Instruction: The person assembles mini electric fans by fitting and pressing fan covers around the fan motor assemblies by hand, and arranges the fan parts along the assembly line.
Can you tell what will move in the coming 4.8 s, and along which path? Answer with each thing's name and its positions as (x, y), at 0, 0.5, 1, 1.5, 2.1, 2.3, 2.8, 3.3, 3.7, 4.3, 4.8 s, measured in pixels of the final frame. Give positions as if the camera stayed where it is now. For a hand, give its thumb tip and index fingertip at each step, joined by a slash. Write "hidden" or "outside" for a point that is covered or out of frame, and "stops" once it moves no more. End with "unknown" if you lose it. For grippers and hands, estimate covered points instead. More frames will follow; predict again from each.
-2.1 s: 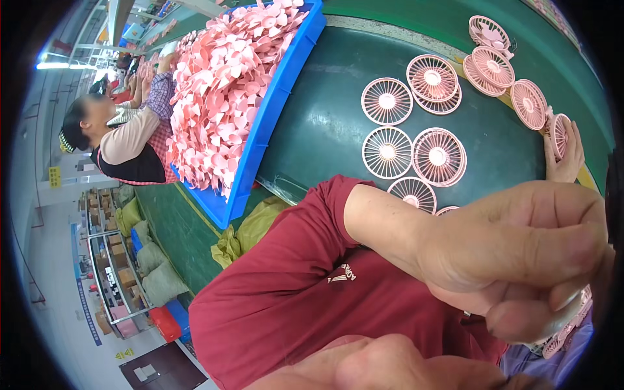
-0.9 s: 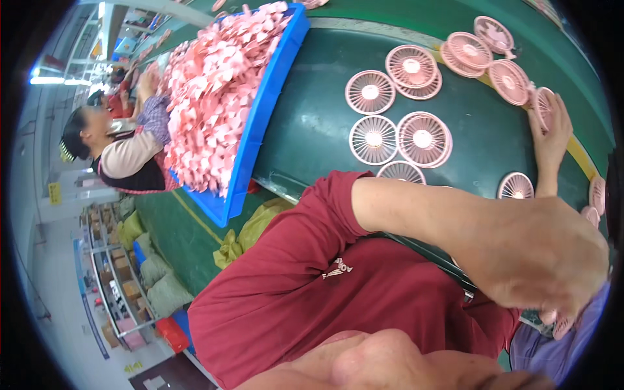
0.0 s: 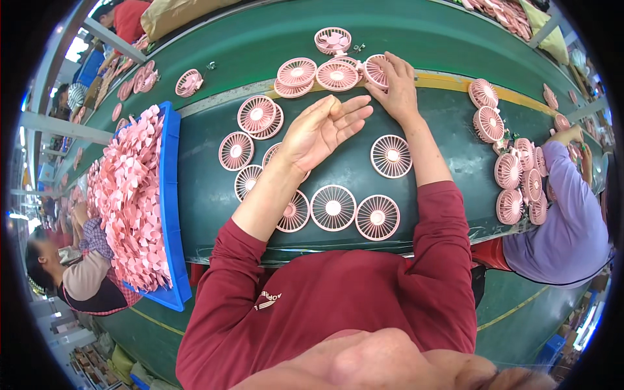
pink fan head assembly: (377, 71) (391, 67) (401, 59) (383, 54) (287, 96) (273, 102) (314, 83) (408, 33) stops
pink fan motor assembly: (332, 41) (332, 41) (348, 53) (314, 97) (297, 111) stops
pink fan motor assembly: (189, 83) (189, 83) (189, 83) (189, 83) (189, 83) (189, 83) (189, 83) (189, 83) (246, 63) (263, 72) (255, 89)
pink fan cover: (337, 75) (349, 70) (351, 77) (351, 77) (351, 77) (351, 77) (351, 77) (351, 77) (346, 74) (307, 73) (321, 68)
pink fan cover: (344, 68) (354, 68) (334, 142) stops
left hand: (329, 96)/(332, 114) (352, 76)/(340, 78) (351, 43)/(354, 38) (309, 80)/(306, 75) (323, 78)/(324, 58) (332, 91)/(319, 65) (330, 80)/(323, 61) (245, 50)/(243, 35) (246, 61)/(243, 60) (283, 64)/(307, 59) (290, 65)/(314, 59)
right hand: (370, 85)/(374, 61) (368, 88)/(374, 62) (378, 90)/(387, 54) (383, 68)/(386, 40) (324, 107)/(337, 56) (345, 90)/(329, 63) (341, 70)/(333, 59) (351, 89)/(353, 56) (347, 95)/(343, 64) (312, 96)/(309, 55) (341, 64)/(338, 46)

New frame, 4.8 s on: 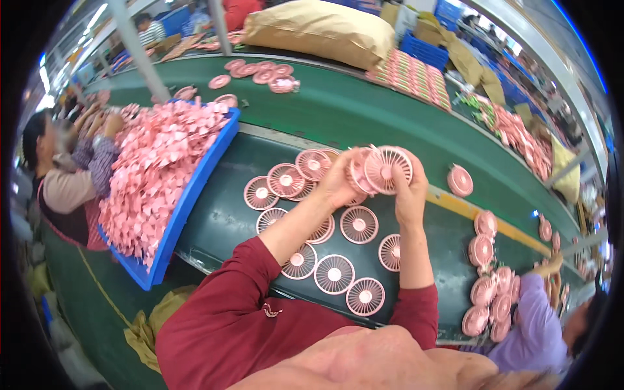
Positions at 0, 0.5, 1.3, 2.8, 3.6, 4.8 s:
pink fan motor assembly: (347, 188) (347, 188) (347, 188) (358, 172) (360, 167) (399, 160)
pink fan motor assembly: (363, 172) (344, 176) (435, 169) (505, 186) stops
pink fan cover: (388, 170) (356, 174) (437, 169) (506, 186) stops
pink fan cover: (359, 224) (359, 224) (359, 224) (366, 172) (370, 170) (405, 162)
left hand: (354, 148)/(372, 151) (352, 151)/(361, 154) (361, 171)/(362, 160) (355, 150)/(374, 154) (351, 162)/(357, 152) (367, 177)/(361, 149)
right hand: (392, 166)/(396, 151) (351, 185)/(370, 149) (431, 165)/(447, 159) (353, 194)/(367, 167) (362, 188)/(365, 154) (398, 158)/(413, 148)

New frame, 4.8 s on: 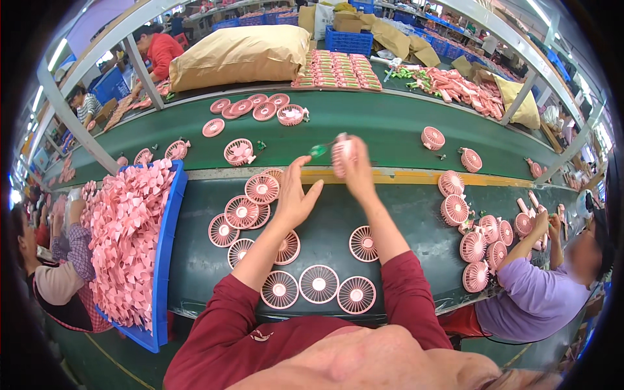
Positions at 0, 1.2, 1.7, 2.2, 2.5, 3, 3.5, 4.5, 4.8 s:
pink fan motor assembly: (340, 156) (410, 144) stops
pink fan cover: (346, 156) (411, 142) stops
pink fan motor assembly: (292, 115) (319, 114) (289, 131) (195, 205) stops
pink fan cover: hidden hidden hidden hidden hidden hidden (275, 121) (318, 108) (283, 133)
pink fan cover: hidden hidden hidden hidden hidden hidden (300, 98) (300, 98) (337, 137)
pink fan cover: hidden hidden hidden hidden hidden hidden (284, 113) (336, 102) (350, 154)
left hand: (318, 182)/(304, 158) (325, 126)/(312, 100) (293, 147)/(287, 119) (204, 214)/(184, 193) (248, 216)/(240, 191) (399, 364)/(410, 358) (355, 292)/(365, 298) (319, 234)/(324, 230) (317, 231)/(324, 227)
right hand: (344, 154)/(356, 139) (362, 170)/(368, 155) (362, 169)/(368, 154) (365, 166)/(368, 153) (365, 166)/(367, 155) (369, 165)/(368, 158) (369, 163)/(369, 159) (338, 113)/(338, 107) (344, 146)/(344, 146)

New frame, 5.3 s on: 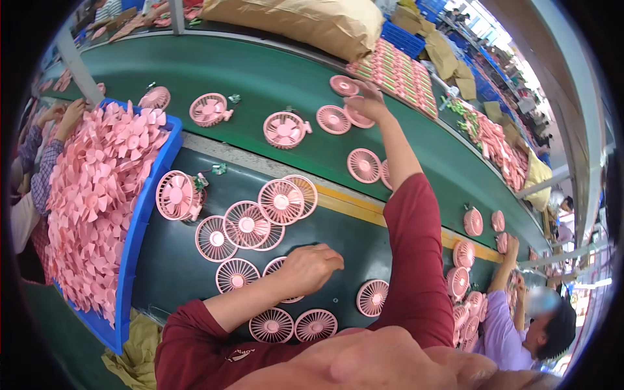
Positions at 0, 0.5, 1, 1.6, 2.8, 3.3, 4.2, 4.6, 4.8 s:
pink fan motor assembly: (285, 130) (285, 130) (285, 130) (285, 130) (285, 130) (367, 177) (381, 295) (411, 313) (414, 312)
pink fan cover: (344, 86) (349, 139) (354, 156) (366, 236) stops
pink fan cover: (333, 120) (333, 120) (335, 164) (338, 250) stops
pink fan cover: (356, 103) (356, 103) (356, 103) (356, 103) (417, 232) (421, 258) (370, 262) (397, 291) (404, 290)
pink fan cover: (394, 222) (397, 268) stops
left hand: (327, 270)/(338, 267) (325, 267)/(334, 266) (327, 264)/(335, 264) (320, 267)/(332, 269) (375, 205)/(377, 198) (343, 144)/(338, 138) (324, 189)/(340, 188) (325, 204)/(339, 193) (327, 218)/(335, 203)
right hand: (344, 103)/(353, 84) (359, 150)/(366, 145) (336, 167)/(340, 138) (371, 220)/(366, 199) (415, 218)/(417, 208) (410, 238)/(414, 234) (325, 232)/(352, 205) (327, 245)/(360, 199) (334, 236)/(352, 198)

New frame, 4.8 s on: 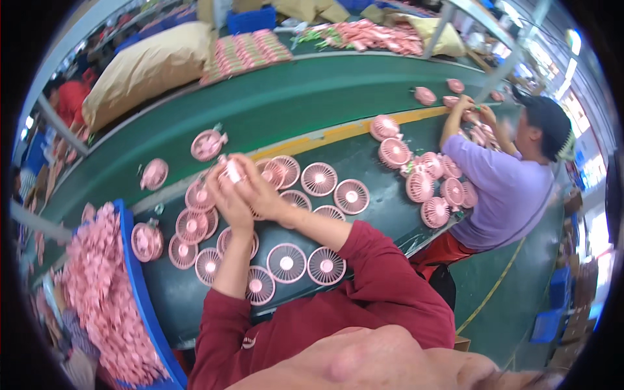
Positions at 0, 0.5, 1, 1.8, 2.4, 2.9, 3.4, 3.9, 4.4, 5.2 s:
pink fan motor assembly: (230, 174) (300, 111) (333, 116) stops
pink fan motor assembly: (207, 144) (218, 136) (225, 141) (212, 178) (204, 172) (199, 176) (191, 178) (221, 164) (299, 105) (299, 105)
pink fan motor assembly: (154, 175) (154, 175) (154, 175) (154, 175) (154, 175) (154, 175) (154, 175) (154, 175) (221, 141) (216, 177)
pink fan cover: (270, 174) (270, 174) (264, 175) (228, 163) (214, 159) (210, 166) (201, 171) (226, 162) (298, 103) (298, 103)
pink fan cover: (284, 172) (284, 172) (284, 172) (284, 172) (284, 172) (284, 172) (284, 172) (284, 172) (280, 172) (242, 168)
pink fan cover: (237, 171) (298, 109) (335, 114) stops
left hand: (220, 178)/(223, 167) (219, 138)/(214, 130) (218, 138)/(215, 134) (209, 149)/(226, 139) (212, 156)/(210, 148) (212, 168)/(205, 153) (206, 169)/(206, 152) (235, 157)/(222, 144) (245, 144)/(223, 122) (248, 174)/(217, 144)
right hand: (233, 186)/(231, 155) (287, 127)/(297, 101) (273, 187)/(264, 168) (236, 167)/(229, 131) (226, 160)/(220, 143) (229, 169)/(221, 154) (226, 177)/(213, 146) (235, 141)/(228, 142) (285, 183)/(281, 150) (251, 158)/(233, 164)

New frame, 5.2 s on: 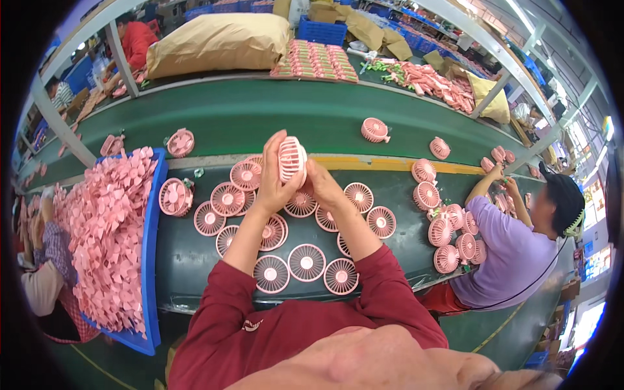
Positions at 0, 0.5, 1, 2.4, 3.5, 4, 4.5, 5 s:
pink fan motor assembly: (290, 161) (304, 158) (286, 169) (338, 134) (333, 144) stops
pink fan motor assembly: (180, 142) (180, 142) (180, 142) (180, 142) (259, 167) (260, 157) (269, 154) (334, 130)
pink fan cover: (301, 164) (315, 157) (294, 169) (339, 132) (335, 142) stops
pink fan cover: (247, 175) (247, 175) (247, 175) (247, 175) (281, 156) (274, 149) (279, 149) (336, 128)
left hand: (301, 172)/(282, 135) (311, 186)/(304, 142) (275, 152)/(290, 148) (253, 148)/(241, 137) (247, 144)/(265, 139) (255, 149)/(263, 141) (268, 155)/(258, 140) (181, 187)/(189, 172)
right hand: (308, 158)/(286, 158) (318, 152)/(301, 143) (281, 189)/(293, 143) (322, 132)/(336, 118) (279, 149)/(279, 132) (268, 160)/(269, 135) (281, 138)/(259, 145) (299, 143)/(302, 120)

